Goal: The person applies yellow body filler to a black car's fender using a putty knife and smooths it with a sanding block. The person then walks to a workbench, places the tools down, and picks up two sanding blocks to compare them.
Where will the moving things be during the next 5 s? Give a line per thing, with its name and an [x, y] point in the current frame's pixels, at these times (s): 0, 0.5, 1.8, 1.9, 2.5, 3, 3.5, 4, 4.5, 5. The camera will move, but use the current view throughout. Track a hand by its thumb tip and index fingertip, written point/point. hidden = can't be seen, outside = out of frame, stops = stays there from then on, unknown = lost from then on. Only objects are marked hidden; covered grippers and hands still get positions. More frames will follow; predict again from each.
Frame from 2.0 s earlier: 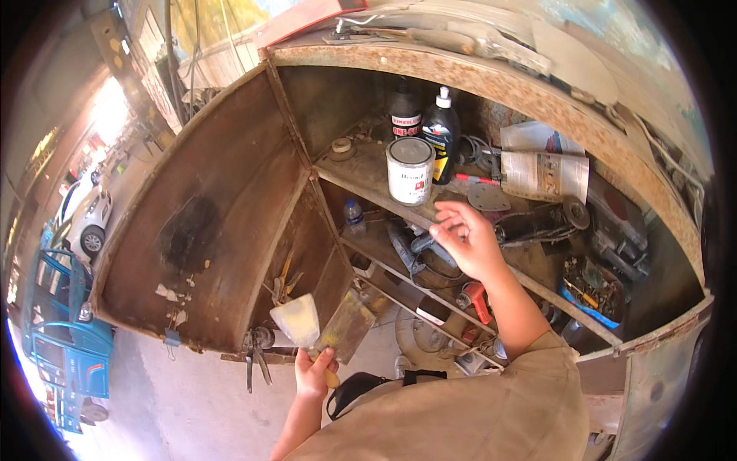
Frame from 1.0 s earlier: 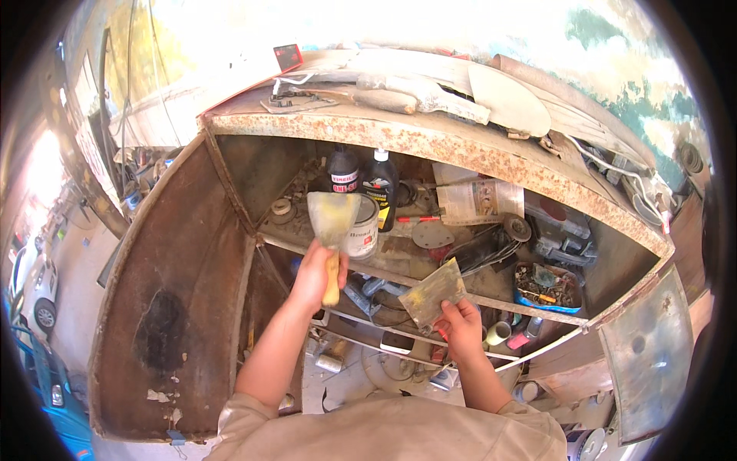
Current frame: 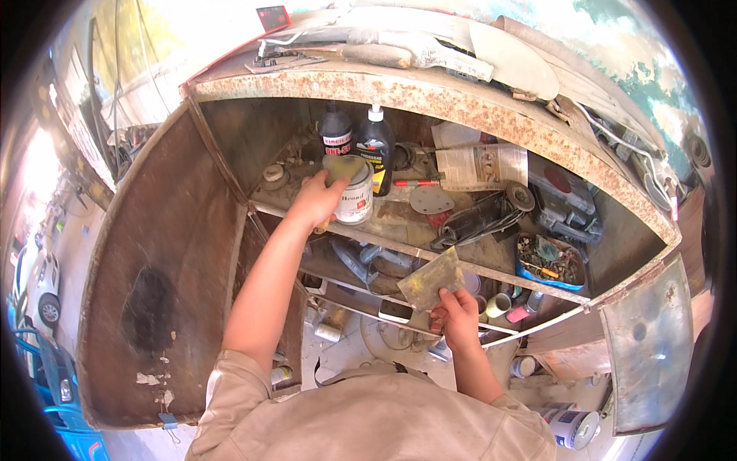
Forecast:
putty knife with yellow handle: [334, 184] [335, 194] [294, 204] [297, 206] [300, 207] [300, 207] hidden hidden hidden hidden
dark stained metal scraper plate: [432, 279] [404, 280] [412, 305] [413, 306] [349, 312] [330, 337] [334, 335] [317, 373] outside outside
olive-tan scraper plate: [396, 214] [396, 214] [396, 214] [396, 214] [396, 214] [396, 212] [374, 281] [343, 367] [312, 447] outside
left hand: [346, 178]/[326, 173] [342, 228]/[315, 213] [283, 209]/[280, 209] [289, 214]/[290, 216] [341, 339]/[342, 328] [324, 366]/[323, 357] [335, 357]/[337, 358] [323, 398]/[322, 391] outside outside
right hand: [444, 290]/[439, 291] [417, 287]/[414, 290] [423, 313]/[420, 317] [423, 314]/[421, 317] [388, 277]/[387, 276] [404, 225]/[412, 199] [425, 197]/[420, 188] [390, 321]/[383, 306] [319, 434]/[312, 434] outside

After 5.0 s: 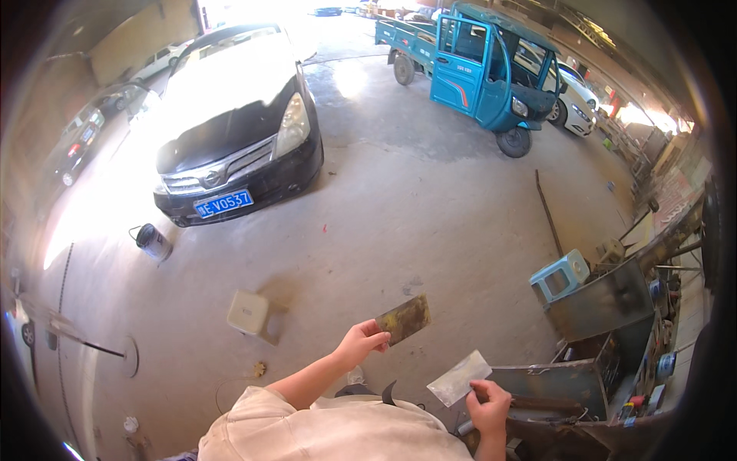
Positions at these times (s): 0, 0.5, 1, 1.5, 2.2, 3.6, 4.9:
dark stained metal scraper plate: [403, 320] [367, 279] [413, 247] [444, 201] [432, 132] [466, 133] [464, 149]
olive-tan scraper plate: [459, 378] [418, 311] [443, 252] [466, 215] [456, 147] [487, 133] [478, 138]
left hand: [386, 334]/[385, 335] [354, 298]/[354, 298] [393, 250]/[405, 242] [427, 179]/[454, 194] [428, 125]/[444, 137] [466, 130]/[473, 139] [474, 151]/[471, 151]
right hand: [471, 390]/[473, 383] [431, 322]/[438, 313] [446, 248]/[445, 238] [464, 215]/[465, 210] [457, 146]/[459, 146] [484, 133]/[488, 135] [476, 140]/[477, 141]

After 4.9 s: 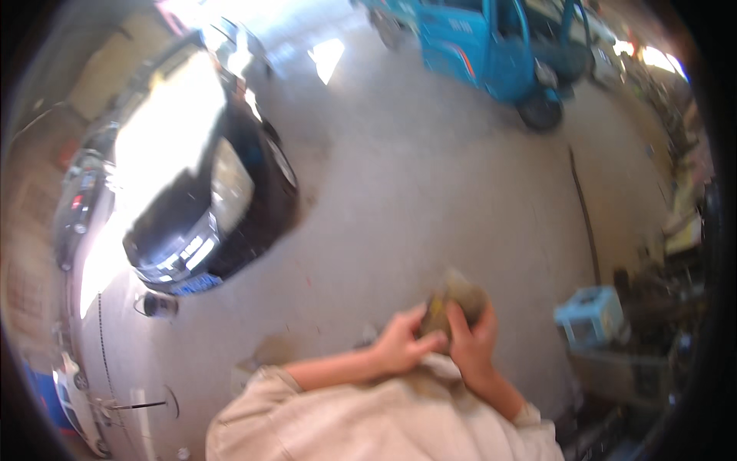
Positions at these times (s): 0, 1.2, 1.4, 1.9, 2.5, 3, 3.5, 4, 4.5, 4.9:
dark stained metal scraper plate: [428, 320] [410, 278] [407, 272] [404, 283] [401, 315] [414, 317] [413, 338] [415, 333] [420, 323] [422, 302]
olive-tan scraper plate: [459, 302] [440, 312] [454, 296] [464, 301] [448, 314] [469, 310] [451, 326] [447, 324] [445, 328] [471, 332]
left hand: [443, 338]/[445, 314] [390, 257]/[406, 269] [388, 258]/[402, 268] [391, 267]/[401, 263] [408, 306]/[432, 300] [406, 334]/[430, 315] [422, 356]/[441, 347] [436, 360]/[446, 342] [416, 323]/[420, 327] [410, 309]/[414, 311]
right hand: [454, 305]/[462, 292] [449, 321]/[446, 302] [453, 316]/[454, 301] [471, 305]/[472, 294] [460, 304]/[461, 293] [474, 307]/[488, 295] [446, 328]/[469, 312] [449, 319]/[460, 304] [468, 335]/[460, 321] [472, 335]/[473, 318]

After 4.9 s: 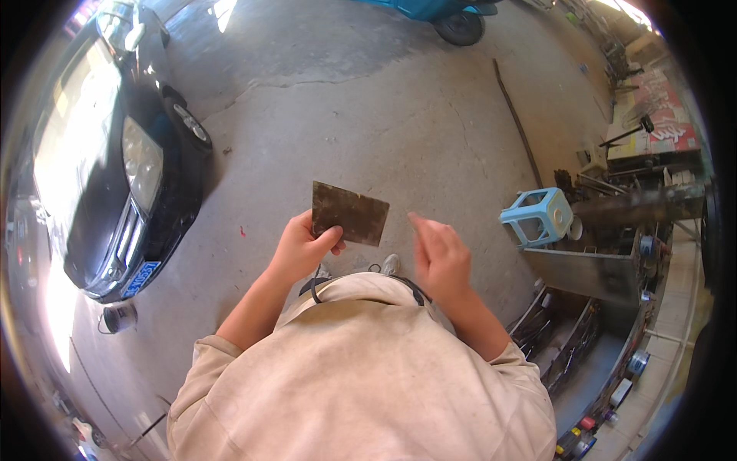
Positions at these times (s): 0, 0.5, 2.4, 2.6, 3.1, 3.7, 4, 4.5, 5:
dark stained metal scraper plate: [349, 214] [340, 216] [334, 233] [332, 233] [358, 215] [361, 216] [322, 205] [349, 202] [330, 199]
olive-tan scraper plate: [412, 236] [431, 204] [389, 224] [380, 225] [361, 251] [358, 268] [375, 251] [391, 218] [400, 221]
left hand: [338, 226]/[343, 226] [328, 221]/[330, 218] [316, 236]/[336, 160] [313, 233]/[340, 161] [316, 232]/[367, 163] [331, 245]/[375, 168] [309, 217]/[297, 148] [349, 227]/[346, 208] [340, 214]/[335, 193]
right hand: [415, 240]/[411, 220] [442, 208]/[440, 200] [387, 233]/[400, 223] [379, 239]/[390, 227] [357, 261]/[362, 241] [354, 275]/[352, 254] [377, 246]/[373, 232] [396, 217]/[386, 203] [404, 219]/[400, 202]

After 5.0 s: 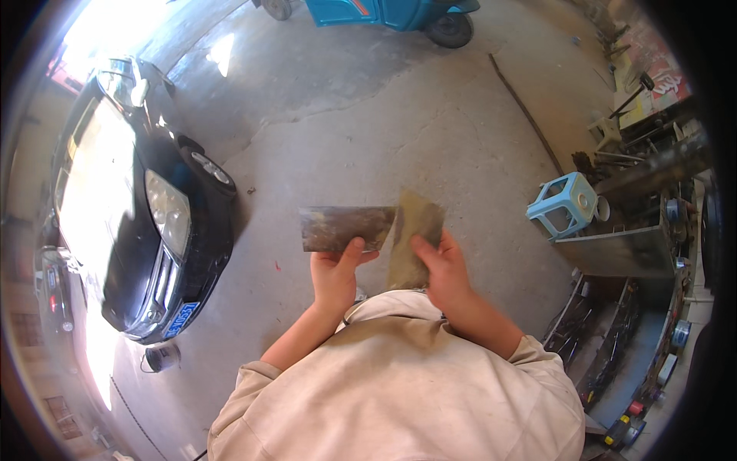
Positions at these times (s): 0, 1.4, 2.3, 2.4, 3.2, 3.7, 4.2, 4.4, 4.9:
dark stained metal scraper plate: [346, 228] [361, 271] [370, 292] [370, 292] [353, 294] [358, 266] [377, 254] [370, 257] [370, 245]
olive-tan scraper plate: [415, 239] [405, 259] [422, 250] [423, 249] [389, 273] [399, 251] [443, 226] [395, 257] [422, 242]
left hand: [357, 240]/[350, 221] [361, 309]/[378, 243] [364, 331]/[395, 249] [366, 332]/[398, 248] [363, 308]/[414, 264] [367, 276]/[394, 239] [367, 257]/[369, 242] [367, 253]/[370, 244] [355, 245]/[359, 234]
right hand: [418, 236]/[413, 220] [401, 257]/[398, 239] [418, 250]/[422, 233] [420, 249]/[424, 232] [389, 278]/[394, 253] [414, 243]/[410, 222] [442, 245]/[440, 229] [414, 261]/[397, 243] [430, 252]/[426, 231]

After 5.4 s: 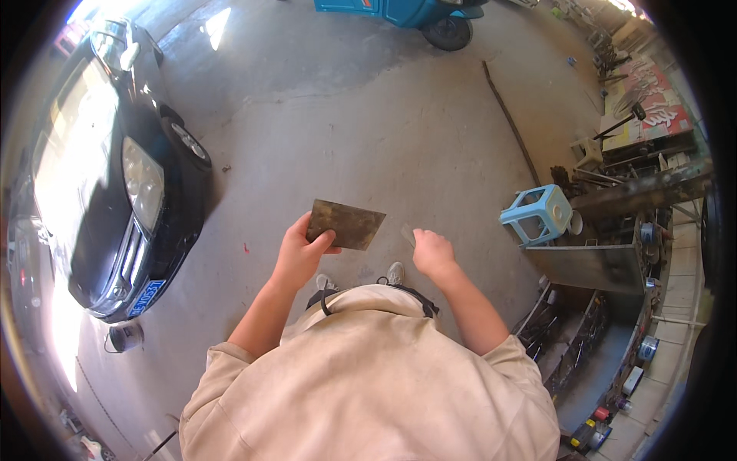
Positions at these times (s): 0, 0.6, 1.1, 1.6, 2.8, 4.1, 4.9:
dark stained metal scraper plate: [346, 225] [354, 253] [341, 250] [346, 251] [337, 233] [341, 226] [334, 228]
olive-tan scraper plate: [409, 236] [383, 231] [385, 225] [392, 222] [376, 226] [393, 225] [398, 236]
left hand: [331, 231]/[334, 220] [351, 214]/[366, 218] [286, 237]/[370, 203] [316, 258]/[379, 213] [280, 237]/[363, 183] [325, 237]/[361, 192] [331, 224]/[331, 224]
right hand: [420, 245]/[420, 237] [387, 230]/[385, 212] [382, 223]/[385, 207] [380, 231]/[391, 212] [357, 249]/[367, 233] [396, 228]/[394, 213] [407, 243]/[400, 228]

